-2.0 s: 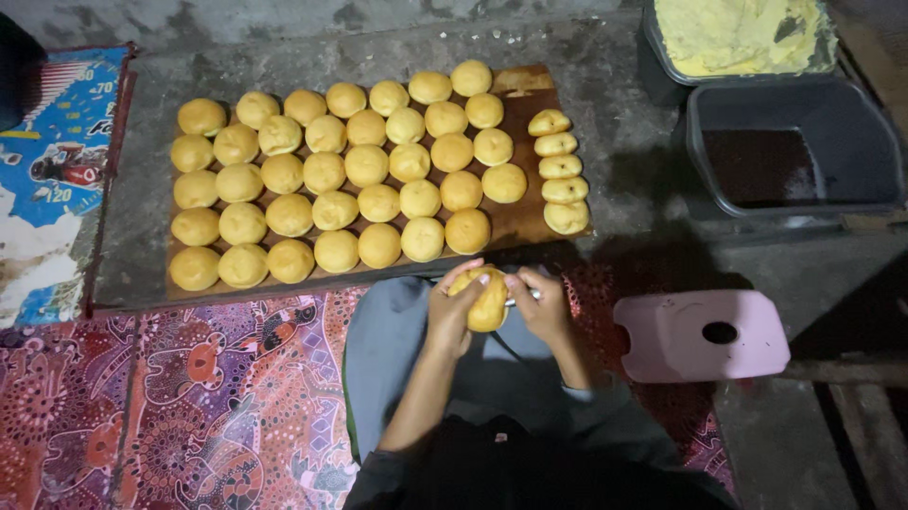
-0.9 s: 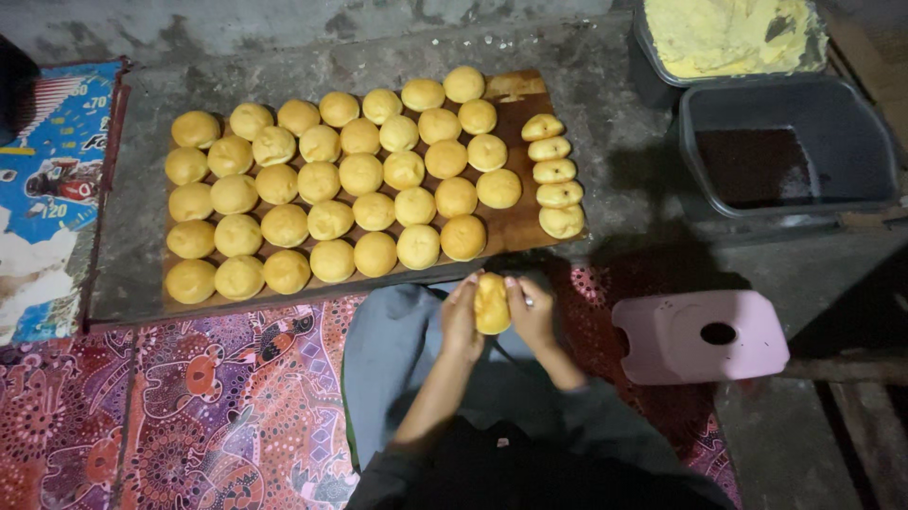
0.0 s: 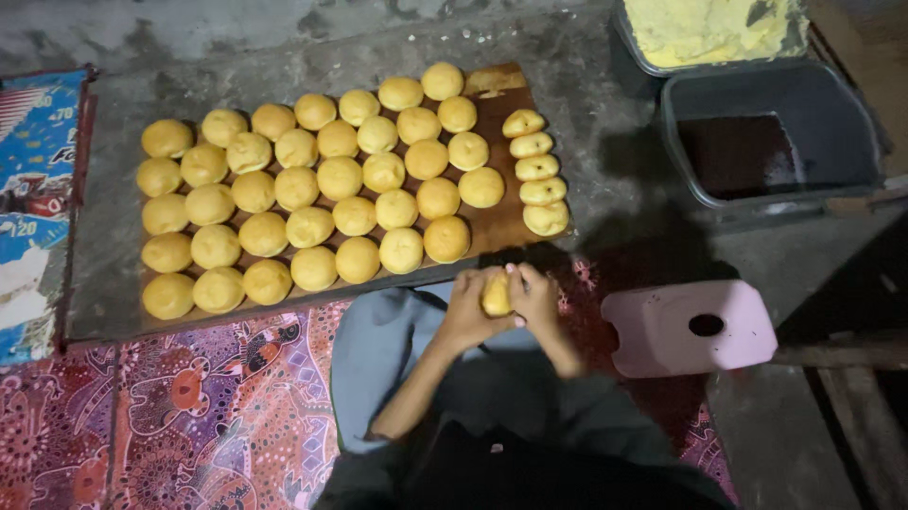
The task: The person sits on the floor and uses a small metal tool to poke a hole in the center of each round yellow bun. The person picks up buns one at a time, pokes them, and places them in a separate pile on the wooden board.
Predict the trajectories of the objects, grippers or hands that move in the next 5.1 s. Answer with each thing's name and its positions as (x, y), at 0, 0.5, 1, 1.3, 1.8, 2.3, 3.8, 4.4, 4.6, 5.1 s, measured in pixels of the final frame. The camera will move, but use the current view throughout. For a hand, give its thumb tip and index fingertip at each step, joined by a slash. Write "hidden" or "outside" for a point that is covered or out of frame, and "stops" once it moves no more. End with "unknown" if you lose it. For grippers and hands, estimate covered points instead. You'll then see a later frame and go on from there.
small metal tool: (573, 282) (606, 271) (601, 282) (595, 289) (571, 291) (489, 312) (492, 358) (480, 343) (473, 341) (450, 337)
round yellow bun: (495, 295) (509, 233) (513, 224) (500, 225) stops
round yellow bun: (481, 187) (481, 187) (481, 187) (481, 187) (474, 197) (431, 287) (458, 332) (449, 335) (442, 329) (420, 333)
left hand: (514, 315)/(492, 266) (500, 250)/(525, 213) (517, 241)/(517, 197) (494, 184)/(464, 160) (486, 201)/(468, 172) (419, 284)/(421, 267) (449, 327)/(441, 304) (446, 321)/(443, 305) (429, 316)/(426, 302) (402, 321)/(398, 312)
right hand: (508, 266)/(516, 277) (629, 253)/(624, 268) (621, 265)/(615, 277) (616, 274)/(614, 281) (591, 279)/(586, 283) (499, 313)/(500, 313) (481, 341)/(486, 347) (467, 324)/(472, 336) (459, 325)/(463, 333) (434, 318)/(437, 326)

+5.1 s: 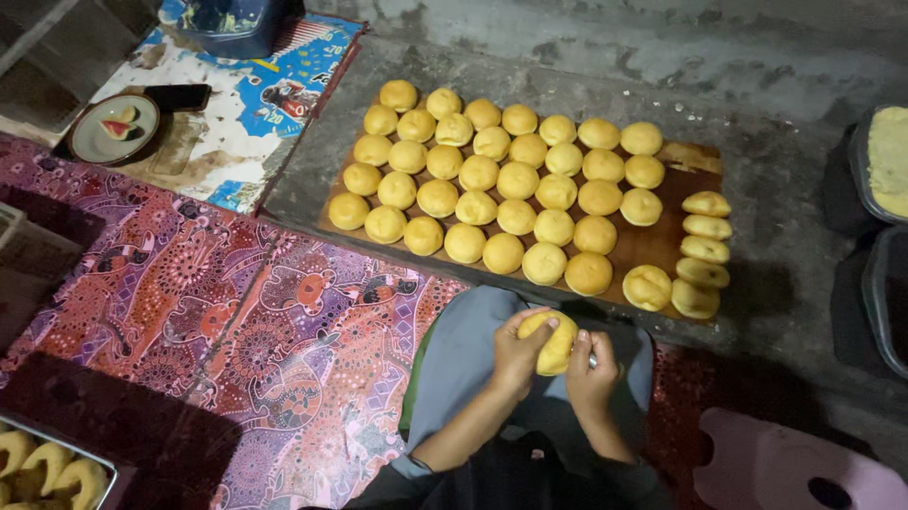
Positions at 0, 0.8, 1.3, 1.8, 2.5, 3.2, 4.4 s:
small metal tool: (590, 357) (589, 358) (586, 362) (593, 364) (645, 373) (751, 369) (734, 330)
round yellow bun: (549, 343) (548, 346) (546, 349) (555, 348) (609, 361) (673, 266) (672, 273)
round yellow bun: (641, 207) (641, 207) (641, 207) (641, 207) (641, 207) (641, 207) (662, 256)
left hand: (554, 321)/(551, 312) (547, 314)/(552, 314) (548, 318)/(551, 318) (549, 323)/(551, 316) (612, 337)/(613, 331) (655, 271)/(683, 258) (677, 234)/(676, 223)
right hand: (583, 333)/(581, 342) (577, 335)/(573, 349) (575, 338)/(571, 353) (587, 338)/(584, 347) (641, 349)/(636, 358) (789, 367)/(778, 380) (758, 333)/(755, 334)

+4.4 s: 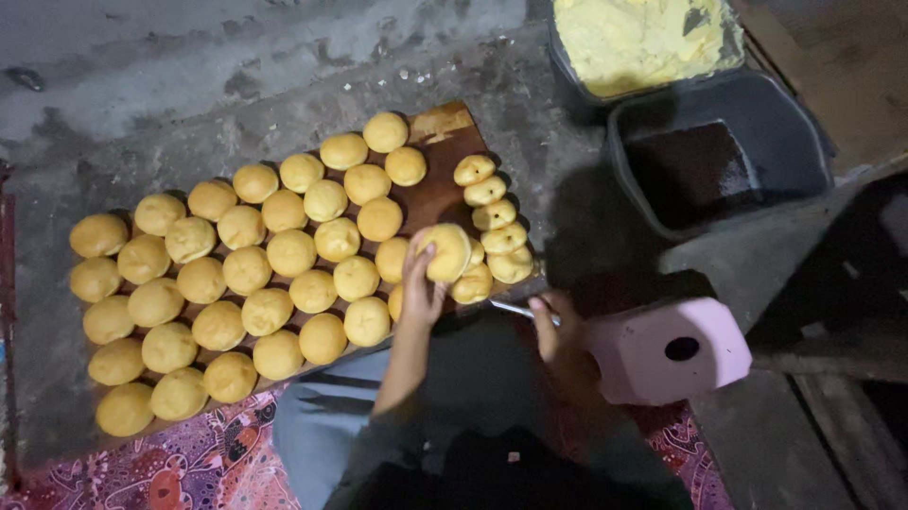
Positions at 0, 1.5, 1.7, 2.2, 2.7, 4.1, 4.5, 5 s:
small metal tool: (521, 310) (477, 389) (482, 386) (500, 329) (560, 311) (464, 350) (472, 373) (486, 360)
round yellow bun: (445, 252) (443, 401) (454, 393) (455, 311) (454, 238) stops
round yellow bun: (406, 166) (406, 166) (406, 166) (406, 166) (406, 166) (439, 335) (447, 382) (455, 365)
left hand: (430, 250)/(427, 233) (420, 378)/(436, 373) (431, 373)/(444, 364) (463, 335)/(455, 291) (449, 240)/(454, 218) (429, 321)/(433, 308) (433, 359)/(441, 351) (433, 340)/(445, 332)
right hand: (537, 305)/(538, 302) (452, 382)/(456, 387) (460, 372)/(465, 375) (519, 314)/(522, 318) (581, 296)/(577, 308) (457, 341)/(466, 341) (451, 359)/(459, 370) (460, 344)/(468, 356)

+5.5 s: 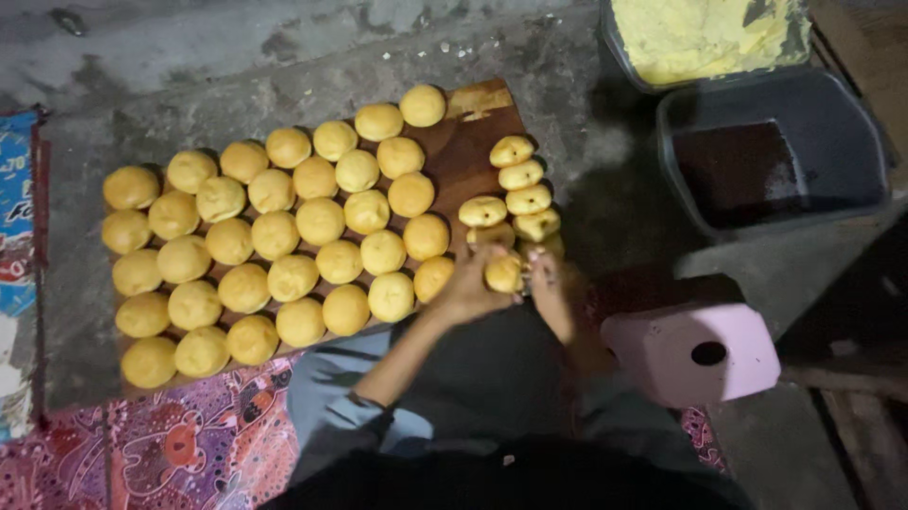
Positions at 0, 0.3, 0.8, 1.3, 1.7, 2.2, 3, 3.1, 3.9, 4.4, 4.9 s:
small metal tool: (533, 275) (577, 267) (596, 297) (584, 284) (554, 270) (524, 310) (532, 349) (534, 349) (524, 283) (612, 306) (601, 304)
round yellow bun: (504, 272) (479, 179) stops
round yellow bun: (423, 105) (423, 105) (423, 105) (426, 100) (476, 180) (469, 292) (498, 342) (494, 341) (491, 275) (473, 162) (475, 156)
left hand: (510, 295)/(497, 248) (475, 193)/(478, 164) (474, 184)/(486, 161) (434, 93)/(406, 72) (460, 161)/(464, 147) (454, 273)/(457, 259) (483, 333)/(486, 319) (478, 330)/(482, 317) (495, 300)/(497, 249) (471, 158)/(481, 141) (464, 160)/(473, 140)
right hand: (535, 259)/(541, 269) (600, 251)/(597, 263) (615, 284)/(609, 300) (604, 272)/(600, 284) (569, 271)/(566, 273) (535, 309)/(540, 311) (522, 332)/(527, 335) (517, 333)/(519, 339) (545, 269)/(545, 272) (635, 295)/(627, 302) (624, 291)/(617, 306)

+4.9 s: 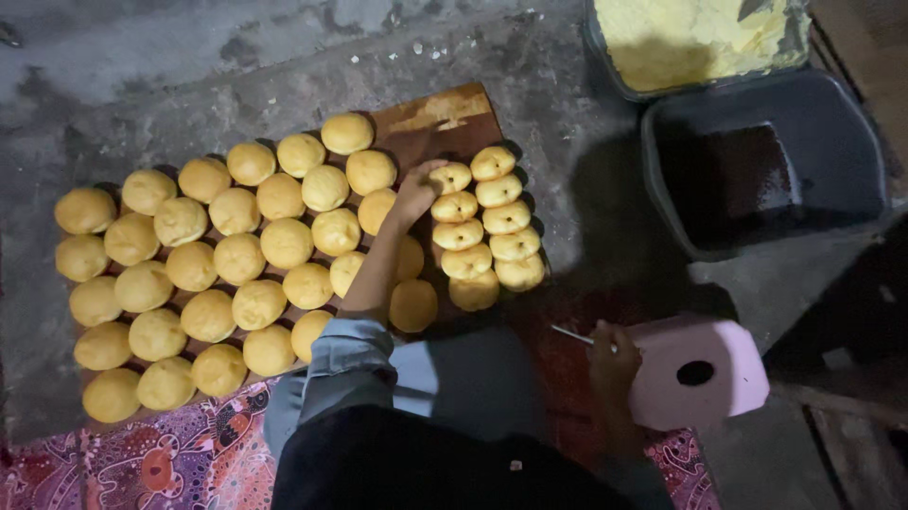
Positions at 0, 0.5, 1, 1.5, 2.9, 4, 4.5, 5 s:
small metal tool: (580, 337) (593, 355) (570, 360) (508, 383) (410, 472) (435, 439) (455, 411) (482, 375)
round yellow bun: (411, 305) (411, 305) (411, 305) (423, 296) (393, 443) (420, 430) (438, 405) (429, 344)
left hand: (436, 186)/(445, 164) (496, 167)/(481, 142) (449, 188)/(442, 169) (430, 311)/(394, 300) (380, 445)/(383, 425) (392, 429)/(400, 416) (411, 397)/(421, 390) (432, 386)/(419, 339)
right hand: (603, 325)/(596, 339) (616, 346)/(616, 353) (589, 346)/(588, 357) (525, 369)/(524, 371) (400, 459)/(411, 461) (410, 427)/(420, 434) (435, 398)/(442, 406) (502, 363)/(505, 365)

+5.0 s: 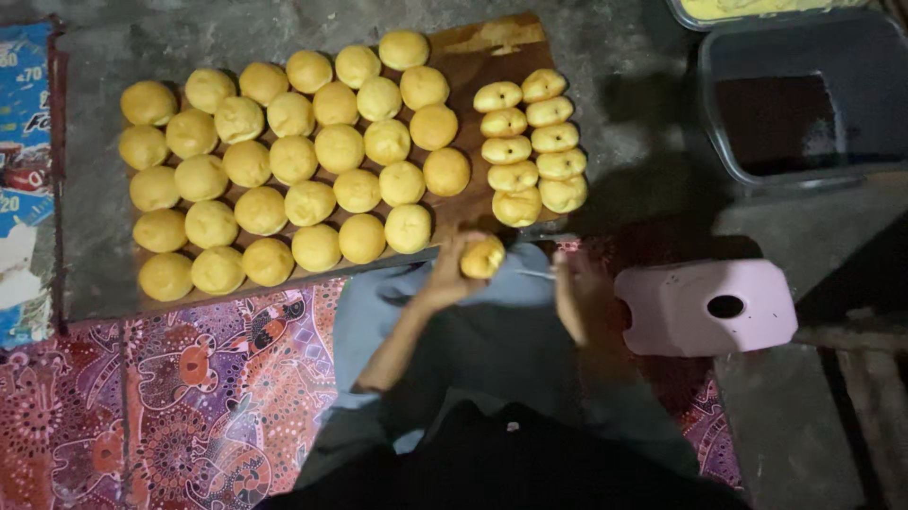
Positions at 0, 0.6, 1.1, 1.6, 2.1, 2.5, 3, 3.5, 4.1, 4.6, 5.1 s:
small metal tool: (539, 273) (572, 314) (574, 295) (518, 341) (473, 311) (415, 356) (402, 371) (312, 436) (372, 389) (387, 382) (418, 354)
round yellow bun: (481, 256) (474, 212) (464, 209) stops
round yellow bun: (445, 171) (445, 171) (445, 171) (448, 162) (407, 276) (369, 336) (377, 362) (302, 432) (354, 391) (368, 382) (398, 357)
left hand: (489, 282)/(481, 235) (483, 239)/(479, 192) (457, 186)/(432, 163) (460, 169)/(430, 146) (379, 270)/(378, 263) (325, 338)/(329, 312) (349, 361)/(347, 346) (245, 442)/(259, 427) (307, 401)/(315, 394) (322, 386)/(330, 379) (354, 352)/(370, 345)
right hand: (561, 260)/(562, 266) (591, 297)/(588, 311) (607, 291)/(604, 297) (531, 326)/(529, 332) (483, 314)/(480, 309) (427, 349)/(430, 347) (389, 357)/(398, 360) (283, 432)/(298, 432) (352, 380)/(359, 384) (358, 371)/(365, 373) (404, 336)/(409, 350)

